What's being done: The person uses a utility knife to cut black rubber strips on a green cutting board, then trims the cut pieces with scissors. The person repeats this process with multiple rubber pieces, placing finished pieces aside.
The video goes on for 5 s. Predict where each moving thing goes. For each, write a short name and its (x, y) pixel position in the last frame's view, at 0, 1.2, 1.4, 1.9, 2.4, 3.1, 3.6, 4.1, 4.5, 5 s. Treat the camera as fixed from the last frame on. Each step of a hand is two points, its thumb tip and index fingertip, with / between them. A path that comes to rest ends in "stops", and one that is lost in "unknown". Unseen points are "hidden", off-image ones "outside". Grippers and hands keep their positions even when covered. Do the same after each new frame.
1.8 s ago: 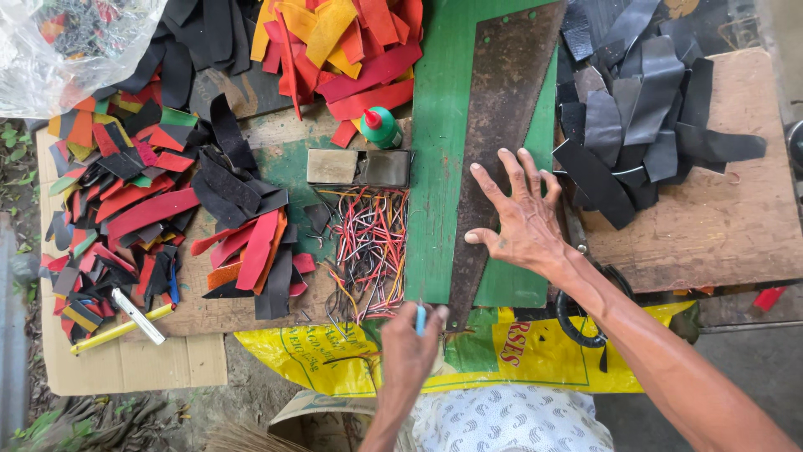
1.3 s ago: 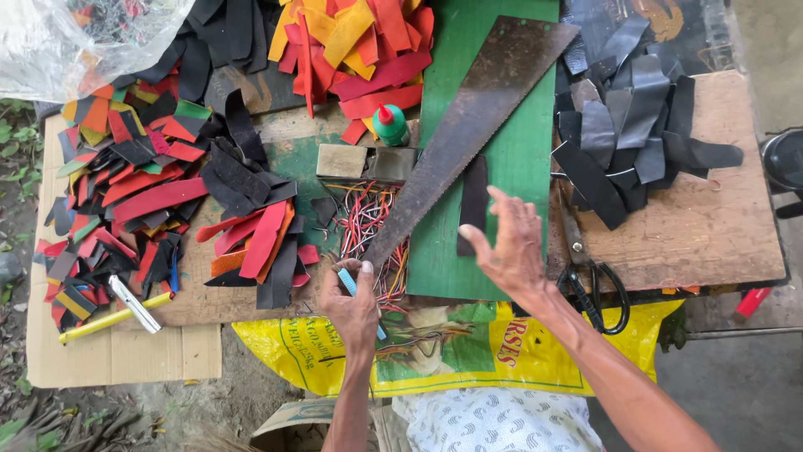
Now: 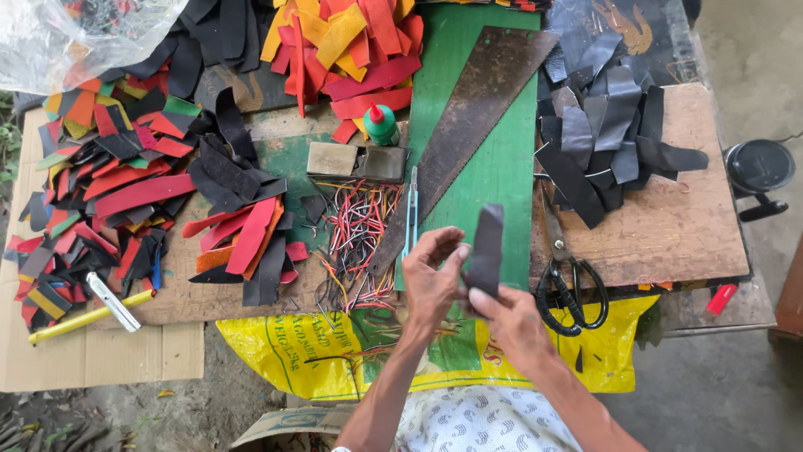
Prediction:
black rubber strip: (484, 255) (448, 247) (457, 252) (457, 251) (462, 251) (465, 253) (467, 256) (463, 257) (456, 254) (455, 256)
black-handled scissors: (561, 261) (534, 328) (501, 329) (485, 329) (486, 326) (488, 328) (486, 334) (508, 312) (555, 243) (547, 240)
left hand: (468, 248)/(460, 230) (448, 247)/(441, 226) (456, 250)/(448, 229) (459, 248)/(450, 229) (463, 247)/(451, 225) (467, 248)/(455, 226) (468, 253)/(456, 230) (461, 252)/(452, 233) (454, 255)/(448, 233) (455, 256)/(449, 235)
right hand: (482, 296)/(473, 283) (517, 372)/(526, 355) (487, 347)/(498, 351) (474, 349)/(485, 347) (480, 345)/(487, 346) (477, 348)/(481, 352) (472, 345)/(477, 353) (485, 322)/(496, 338) (554, 273)/(568, 254) (560, 276)/(566, 250)

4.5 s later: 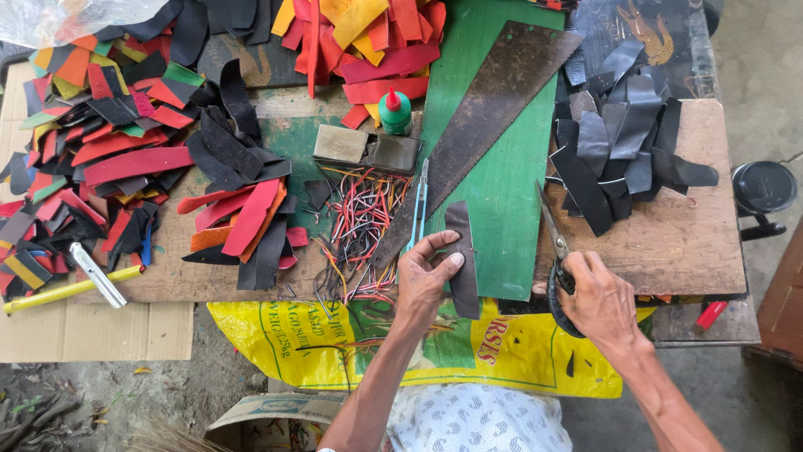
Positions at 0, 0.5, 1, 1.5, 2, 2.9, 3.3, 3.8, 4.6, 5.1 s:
light blue utility knife: (419, 206) (419, 206) (419, 206) (419, 206) (410, 214) (221, 230) (393, 274) (383, 271) (402, 318) (421, 334)
rusty saw blade: (481, 121) (481, 121) (481, 121) (481, 121) (481, 121) (481, 121) (481, 121) (480, 143) (485, 167) (496, 176)
black rubber strip: (462, 259) (461, 260) (467, 282) (570, 205) (582, 185) (603, 150) stops
red rubber strip: (251, 217) (251, 217) (251, 217) (251, 217) (251, 217) (251, 217) (435, 252) (466, 215) stops
left hand: (460, 259)/(455, 237) (461, 259)/(455, 239) (467, 280)/(456, 270) (454, 271)/(438, 270) (423, 239)/(399, 218) (239, 232)/(232, 240) (423, 265)/(423, 267) (393, 280)/(377, 268) (427, 316)/(429, 309) (442, 331)/(443, 327)
right hand: (555, 285)/(572, 267) (560, 289)/(569, 263) (519, 266)/(516, 250) (618, 216)/(623, 205) (549, 215)/(553, 179) (504, 268)/(523, 222) (452, 257)/(456, 234) (482, 295)/(490, 250) (495, 237)/(497, 216) (468, 238)/(473, 202)

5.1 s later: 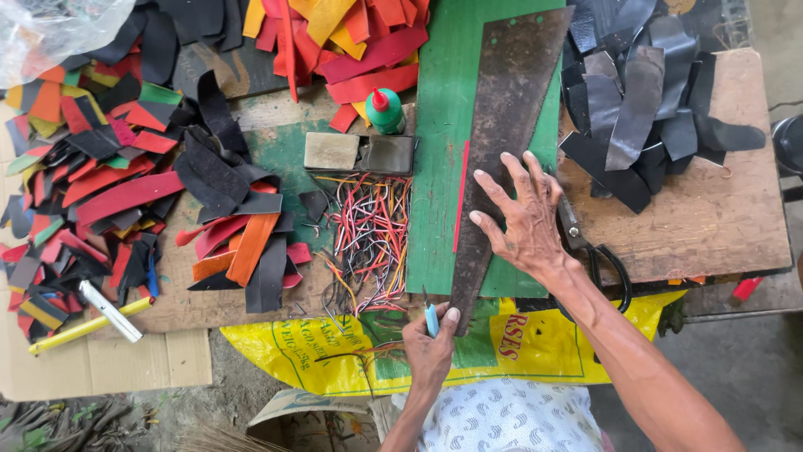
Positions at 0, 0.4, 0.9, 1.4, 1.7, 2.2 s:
light blue utility knife: (432, 320) (431, 314) (432, 312) (373, 250) (395, 215) (349, 245)
rusty saw blade: (502, 144) (501, 133) stops
left hand: (454, 311)/(455, 306) (455, 306)/(456, 311) (458, 306)/(460, 312) (370, 242)/(387, 237) (389, 189)/(404, 207) (347, 223)/(352, 215)
right hand: (474, 216)/(478, 175) (478, 207)/(478, 168) (476, 209)/(477, 164) (466, 227)/(476, 159) (466, 228)/(478, 160) (396, 155)/(399, 95)

